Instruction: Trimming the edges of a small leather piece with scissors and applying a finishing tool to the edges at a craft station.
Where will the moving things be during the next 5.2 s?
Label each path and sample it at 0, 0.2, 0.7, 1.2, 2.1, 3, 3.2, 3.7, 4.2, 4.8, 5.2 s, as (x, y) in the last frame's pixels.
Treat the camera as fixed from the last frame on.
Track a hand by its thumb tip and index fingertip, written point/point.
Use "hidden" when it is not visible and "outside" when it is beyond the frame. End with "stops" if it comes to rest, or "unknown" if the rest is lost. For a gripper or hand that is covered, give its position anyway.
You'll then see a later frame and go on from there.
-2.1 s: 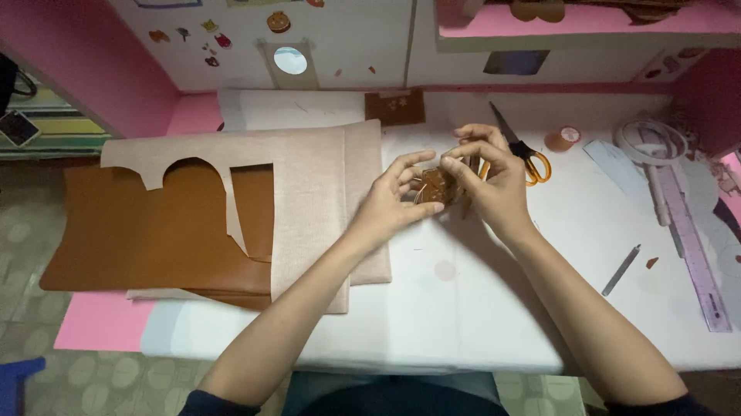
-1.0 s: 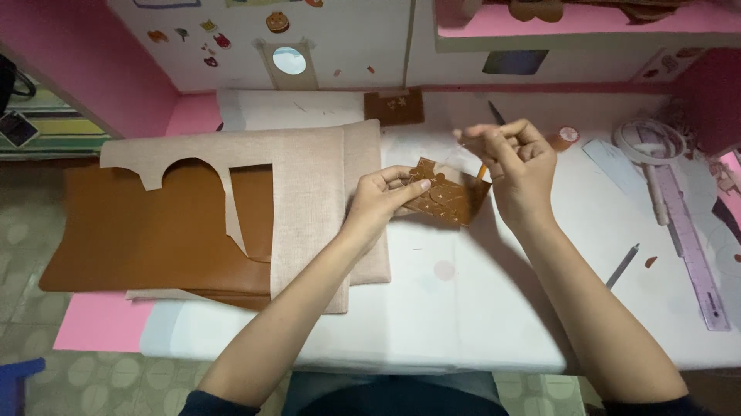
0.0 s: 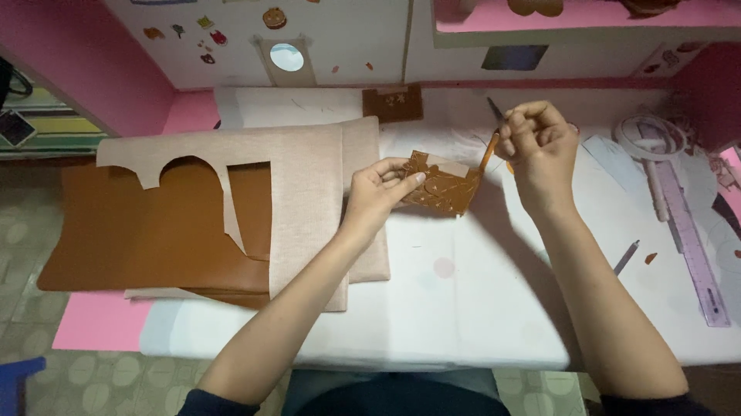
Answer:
small brown stitched leather piece with flower appliqués: (439, 186) (435, 181) (433, 178) (433, 177) (439, 187) (384, 236) (384, 236) (385, 236) (387, 228) (416, 226) (414, 193)
sewing needle with thread: (506, 117) (516, 111) (531, 105) (537, 103) (510, 112) (436, 159) (432, 163) (431, 172) (434, 175) (492, 124) (506, 114)
left hand: (422, 180)/(416, 166) (415, 175)/(407, 161) (417, 172)/(407, 158) (415, 171)/(406, 158) (420, 178)/(418, 164) (406, 156)/(421, 162) (408, 159)/(419, 165) (413, 163)/(421, 173) (397, 162)/(403, 170) (431, 185)/(435, 185) (406, 160)/(404, 159)
right hand: (512, 110)/(509, 112) (524, 105)/(520, 107) (539, 102)/(533, 103) (545, 98)/(540, 98) (516, 114)/(520, 101) (447, 160)/(444, 148) (442, 167)/(438, 153) (438, 177)/(434, 165) (439, 179)/(434, 169) (496, 124)/(493, 114) (512, 114)/(512, 102)

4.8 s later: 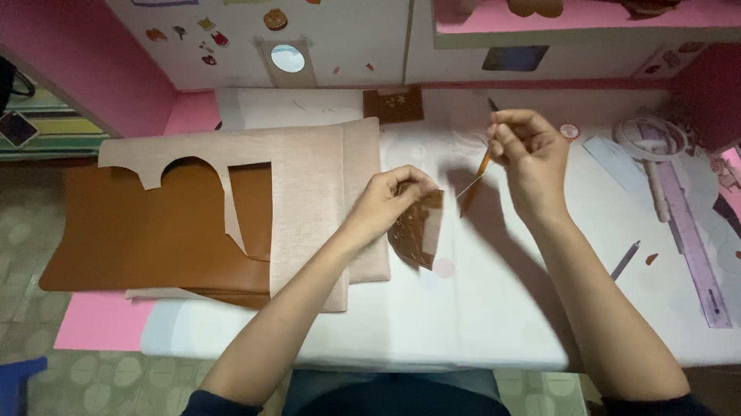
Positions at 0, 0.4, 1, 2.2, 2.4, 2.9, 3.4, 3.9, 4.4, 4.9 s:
small brown stitched leather piece with flower appliqués: (417, 226) (415, 193) (423, 183) (424, 185) (425, 186) (424, 189) (423, 188) (424, 189) (425, 190) (420, 186)
sewing needle with thread: (493, 125) (507, 114) (489, 122) (432, 165) (430, 166) (430, 168) (434, 170) (437, 170) (435, 172) (430, 170)
left hand: (432, 185)/(436, 185) (407, 161)/(405, 159) (400, 166)/(406, 151) (406, 161)/(416, 149) (410, 161)/(417, 150) (409, 162)/(418, 156) (413, 164)/(418, 157) (416, 168)/(424, 160) (417, 171)/(423, 162) (412, 164)/(419, 156)
right hand: (497, 124)/(494, 114) (513, 114)/(513, 102) (485, 126)/(486, 115) (435, 169)/(429, 163) (432, 169)/(429, 164) (432, 167)/(429, 165) (435, 167)/(433, 169) (437, 167)/(436, 170) (437, 169)/(435, 172) (430, 170)/(428, 167)

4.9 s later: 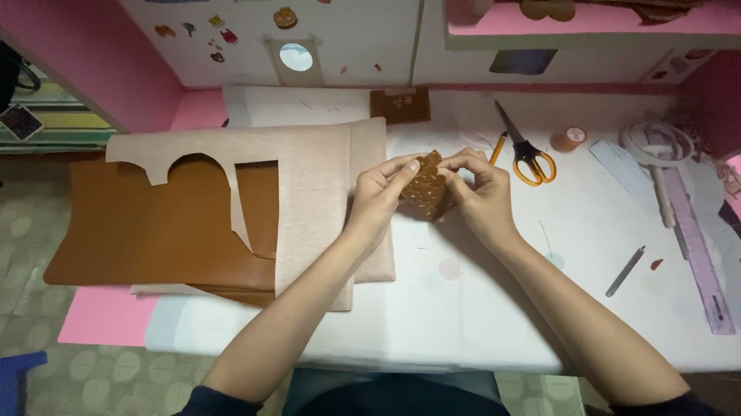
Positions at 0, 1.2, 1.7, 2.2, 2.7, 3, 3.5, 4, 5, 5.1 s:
small brown stitched leather piece with flower appliqués: (427, 187) (432, 187) (409, 185) (421, 225) (422, 230) (424, 235) (423, 224) stops
sewing needle with thread: (438, 171) (443, 168) (443, 174) (444, 180) (444, 185) (453, 183) (426, 186) (437, 178) stops
left hand: (419, 165)/(426, 157) (423, 162)/(433, 157) (412, 153)/(411, 163) (443, 191)/(437, 202) (445, 198)/(443, 206) (442, 204)/(442, 211) (432, 189)/(433, 194) stops
right hand: (438, 172)/(436, 169) (442, 169)/(477, 166) (465, 151)/(469, 141) (447, 182)/(446, 184) (443, 184)/(449, 186) (453, 172)/(457, 175) (431, 187)/(433, 185) (442, 177)/(441, 177) (444, 173)/(444, 169) (445, 172)/(445, 169)

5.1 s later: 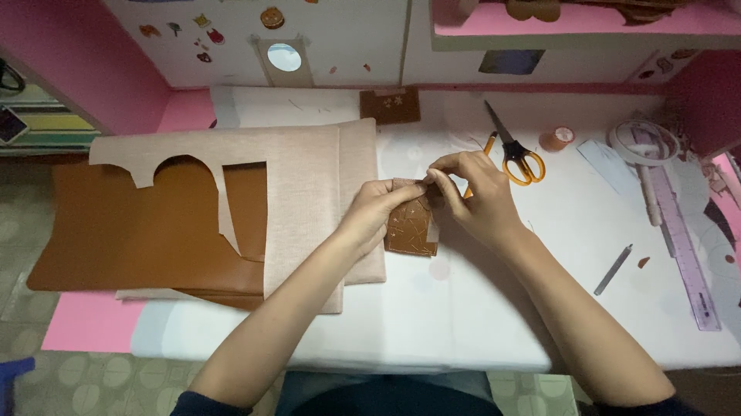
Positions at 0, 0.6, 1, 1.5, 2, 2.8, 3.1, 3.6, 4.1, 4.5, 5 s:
small brown stitched leather piece with flower appliqués: (411, 220) (412, 219) (412, 218) (412, 211) (417, 203) (439, 135) (436, 134) (408, 141) (390, 142) (384, 140) (384, 142)
sewing needle with thread: (428, 173) (451, 174) (476, 140) (501, 126) (476, 140) (477, 138) (465, 146) (449, 158) (438, 160) (424, 178) (470, 160)
left hand: (424, 187)/(425, 191) (423, 186)/(423, 191) (428, 187)/(428, 191) (424, 183)/(423, 188) (407, 173)/(417, 195) (391, 162)/(400, 147) (404, 165)/(417, 155) (393, 155)/(398, 162) (414, 168)/(403, 170) (412, 163)/(399, 165) (404, 162)/(398, 161)
right hand: (433, 172)/(433, 168) (465, 154)/(467, 156) (485, 140)/(471, 138) (513, 122)/(499, 121) (482, 142)/(468, 142) (480, 136)/(474, 142) (465, 144)/(460, 143) (450, 157)/(446, 156) (440, 160)/(432, 156) (424, 176)/(422, 182) (479, 153)/(465, 129)

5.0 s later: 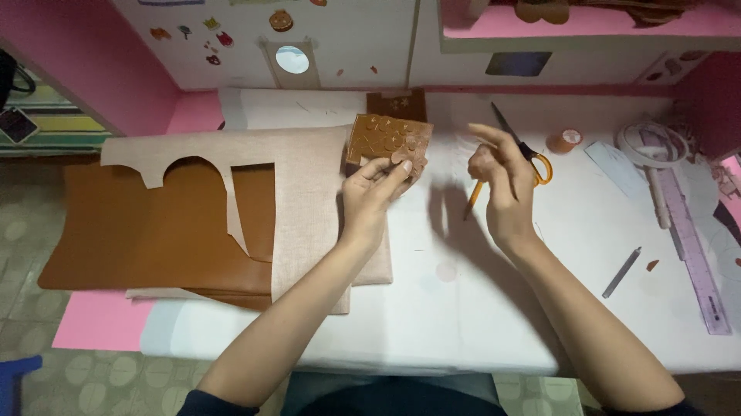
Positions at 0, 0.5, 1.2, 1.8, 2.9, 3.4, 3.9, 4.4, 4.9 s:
small brown stitched leather piece with flower appliqués: (389, 144) (389, 144) (392, 144) (394, 148) (401, 146) (409, 160) (407, 154) stops
sewing needle with thread: (475, 162) (432, 169) (430, 172) (430, 174) (441, 171) (448, 172) (456, 164) (454, 167) (451, 170)
left hand: (409, 164)/(402, 163) (413, 166)/(407, 165) (424, 173)/(414, 167) (422, 176)/(411, 165) (414, 179)/(416, 171) (423, 184)/(422, 175) stops
right hand: (484, 155)/(470, 131) (437, 172)/(434, 169) (438, 178)/(431, 172) (437, 177)/(429, 174) (444, 171)/(446, 172) (453, 164)/(455, 168) (462, 156)/(467, 159) (459, 157)/(463, 164) (455, 161)/(460, 165)

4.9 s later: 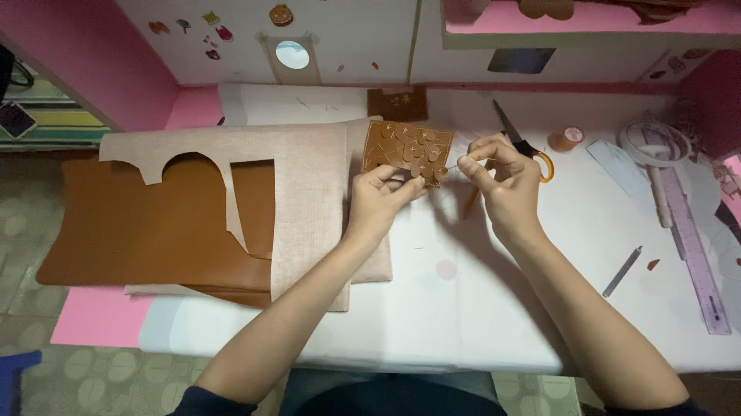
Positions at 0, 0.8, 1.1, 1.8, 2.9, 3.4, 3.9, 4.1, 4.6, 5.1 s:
small brown stitched leather piece with flower appliqués: (406, 151) (414, 152) (405, 130) (415, 138) (413, 146) (412, 139) (413, 136) (400, 134) (405, 142) (412, 138)
sewing needle with thread: (453, 168) (445, 165) (436, 169) (452, 167) (448, 174) (443, 170) (435, 176) (433, 174) (439, 175) (442, 170)
right hand: (457, 158)/(462, 162) (443, 163)/(453, 168) (436, 169)/(443, 176) (455, 165)/(460, 167) (450, 172)/(456, 174) (444, 175)/(450, 173) (440, 182)/(438, 179) (438, 176)/(437, 176) (443, 176)/(444, 180) (445, 171)/(446, 171)

